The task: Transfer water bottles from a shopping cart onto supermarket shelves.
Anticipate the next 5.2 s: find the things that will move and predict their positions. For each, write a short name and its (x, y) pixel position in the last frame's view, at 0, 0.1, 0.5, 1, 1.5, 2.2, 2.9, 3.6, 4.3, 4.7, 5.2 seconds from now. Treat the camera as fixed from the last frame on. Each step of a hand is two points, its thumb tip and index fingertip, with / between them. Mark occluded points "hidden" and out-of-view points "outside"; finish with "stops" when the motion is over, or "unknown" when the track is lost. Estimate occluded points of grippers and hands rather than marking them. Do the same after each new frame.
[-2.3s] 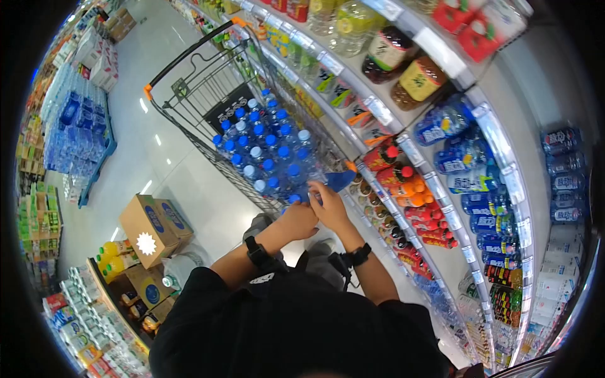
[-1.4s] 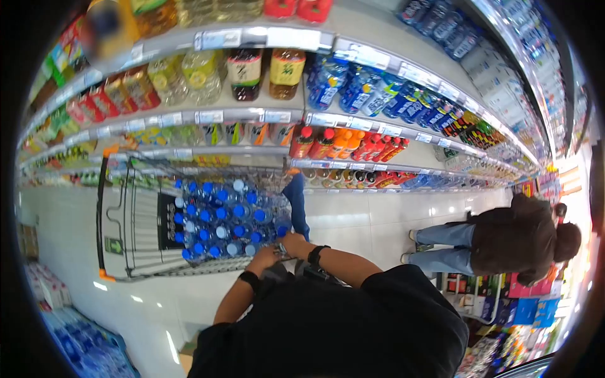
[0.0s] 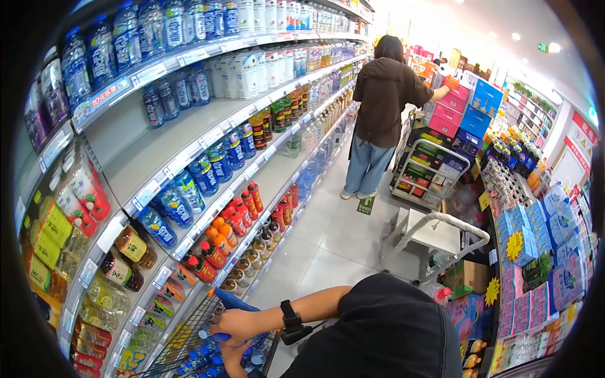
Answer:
blue-label peach drink bottle with blue cap: (234, 344) (235, 337) (263, 321) (384, 243) (409, 239) (266, 170) (221, 149) (237, 144) (229, 160) (208, 163) (201, 176)
left hand: (251, 346)/(233, 330) (251, 337)/(228, 324) (273, 318)/(250, 312) (392, 253)/(363, 240) (433, 250)/(385, 222) (287, 183)/(249, 164) (220, 153)/(203, 149) (240, 147)/(214, 145) (224, 157)/(202, 160) (204, 164)/(186, 163) (208, 181)/(181, 170)
right hand: (229, 343)/(217, 332) (223, 339)/(210, 325) (324, 321)/(291, 290) (398, 281)/(389, 240) (436, 240)/(390, 248) (285, 208)/(270, 186) (245, 171)/(232, 172) (257, 142)/(247, 166) (253, 155)/(238, 184) (236, 161)/(217, 185) (230, 197)/(204, 200)

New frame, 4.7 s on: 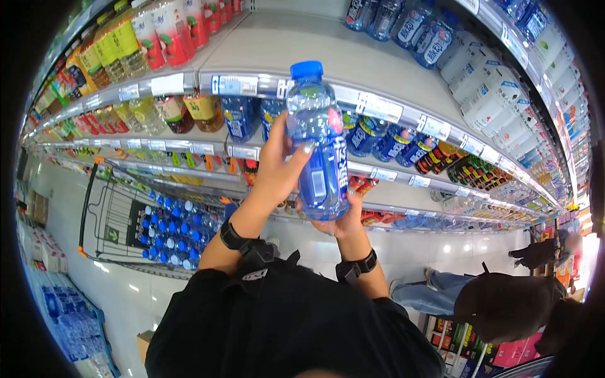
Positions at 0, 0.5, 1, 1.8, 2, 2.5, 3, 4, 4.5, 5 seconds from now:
blue-label peach drink bottle with blue cap: (318, 148) (301, 148) (313, 154) (300, 14) (287, 3) outside (268, 1) stops
white-label peach drink bottle with blue cap: hidden hidden hidden hidden hidden hidden hidden (172, 246) (164, 222) (104, 231)
left hand: (309, 143)/(296, 112) (294, 164)/(287, 109) (289, 157)/(305, 107) (283, 36)/(274, 2) (282, 17)/(274, 8) (265, 3)/outside (248, 136)/(250, 121) (170, 246)/(173, 244) (164, 234)/(164, 223) (113, 239)/(96, 218)
right hand: (352, 189)/(304, 177) (300, 205)/(286, 160) (289, 168)/(317, 133) (278, 40)/(297, 16) (271, 25)/(287, 23) (264, 9)/(277, 5) (290, 72)/(289, 54) (188, 248)/(193, 228) (167, 216)/(173, 212) (101, 265)/(91, 233)

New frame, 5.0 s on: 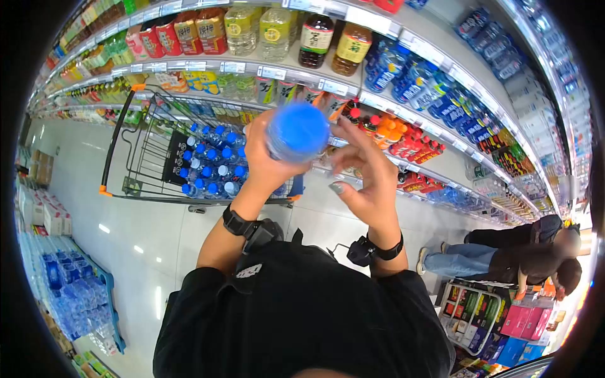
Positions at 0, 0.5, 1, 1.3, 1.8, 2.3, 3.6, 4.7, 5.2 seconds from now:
white-label peach drink bottle with blue cap: (294, 137) (393, 221) (436, 222) (440, 169) (427, 121) (464, 137) (522, 85) (505, 63) (501, 57)
left hand: (304, 149)/(285, 115) (389, 256)/(383, 192) (421, 275)/(415, 182) (424, 229)/(416, 127) (418, 152)/(416, 95) (460, 157)/(464, 119) (516, 93)/(517, 83) (502, 59)/(498, 60) (439, 159)/(441, 153)
right hand: (326, 178)/(344, 123) (378, 275)/(394, 239) (441, 261)/(403, 231) (447, 221)/(404, 190) (408, 165)/(401, 143) (440, 156)/(447, 138) (511, 92)/(518, 95) (503, 68)/(502, 65) (484, 123)/(480, 114)

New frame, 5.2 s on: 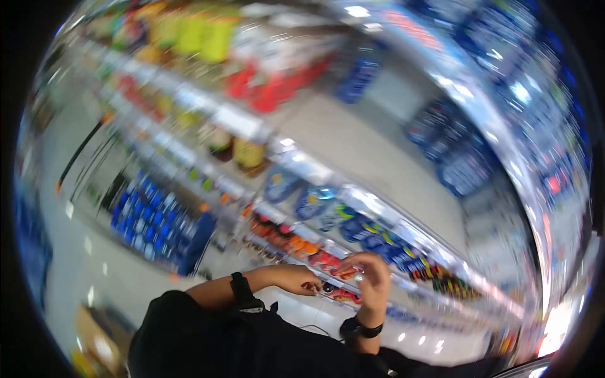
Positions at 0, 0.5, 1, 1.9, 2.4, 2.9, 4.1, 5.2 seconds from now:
dark-label electrolyte bottle with pale blue cap: hidden (145, 253) (141, 246) (95, 197) (50, 262) hidden outside (404, 242)
left hand: (311, 294)/(320, 288) (205, 294)/(204, 288) (132, 245)/(132, 242) (109, 224)/(120, 201) (52, 262)/(61, 255) unknown
right hand: (354, 274)/(352, 260) (195, 275)/(193, 268) (146, 253)/(143, 240) (101, 194)/(109, 183) (65, 297)/(74, 277) (47, 294)/(54, 265) outside/(161, 375) (398, 201)/(414, 178)

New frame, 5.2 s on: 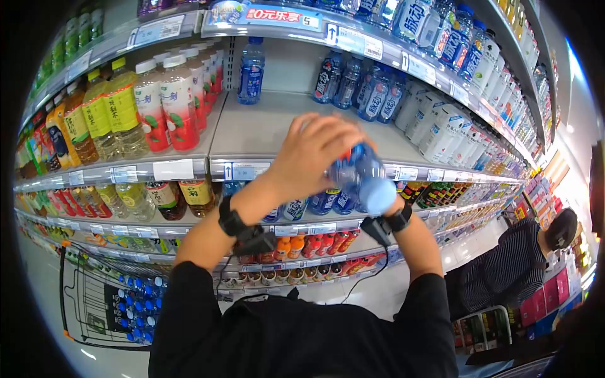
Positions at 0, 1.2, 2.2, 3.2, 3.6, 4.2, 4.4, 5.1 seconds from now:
dark-label electrolyte bottle with pale blue cap: (357, 173) (339, 83) stops
dark-label electrolyte bottle with pale blue cap: hidden hidden hidden hidden (156, 334) (142, 328) (89, 310) (75, 342)
left hand: (344, 175)/(361, 138) (348, 84)/(328, 66) (312, 245)/(308, 240) (158, 366)/(157, 363) (142, 339)/(140, 337) (150, 347)/(144, 326) (108, 328)/(100, 303) unknown
right hand: (335, 151)/(336, 127) (333, 99)/(342, 100) (335, 241)/(319, 231) (163, 350)/(160, 344) (158, 343)/(158, 336) (130, 328)/(128, 318) (77, 308)/(72, 295) unknown

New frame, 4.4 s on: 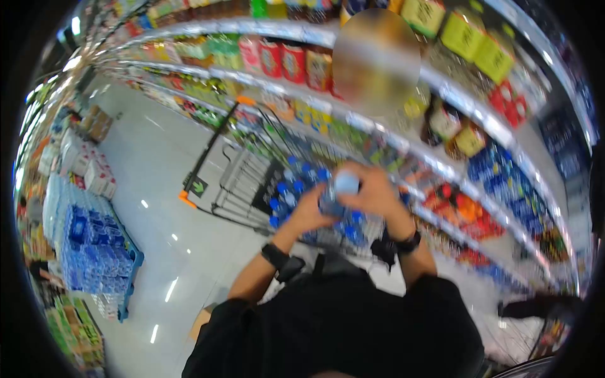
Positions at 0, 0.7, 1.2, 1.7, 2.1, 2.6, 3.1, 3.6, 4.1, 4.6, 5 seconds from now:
dark-label electrolyte bottle with pale blue cap: (336, 197) (400, 275) (443, 333) (489, 363) (508, 356) (528, 321) (549, 245) (573, 203) (571, 164) (568, 156) (578, 168)
left hand: (339, 223)/(334, 190) (390, 283)/(407, 252) (433, 337)/(464, 293) (479, 374)/(509, 328) (504, 358)/(518, 333) (526, 321)/(530, 308) (541, 256)/(550, 235) (567, 208)/(578, 191) (572, 170)/(570, 155) (564, 159)/(563, 143) (571, 179)/(573, 164)
right hand: (340, 193)/(339, 175) (355, 308)/(389, 279) (391, 343)/(444, 332) (474, 374)/(473, 342) (493, 368)/(486, 339) (510, 341)/(504, 318) (524, 259)/(530, 238) (560, 194)/(570, 188) (560, 171)/(563, 171) (559, 162)/(559, 167) (574, 175)/(571, 173)

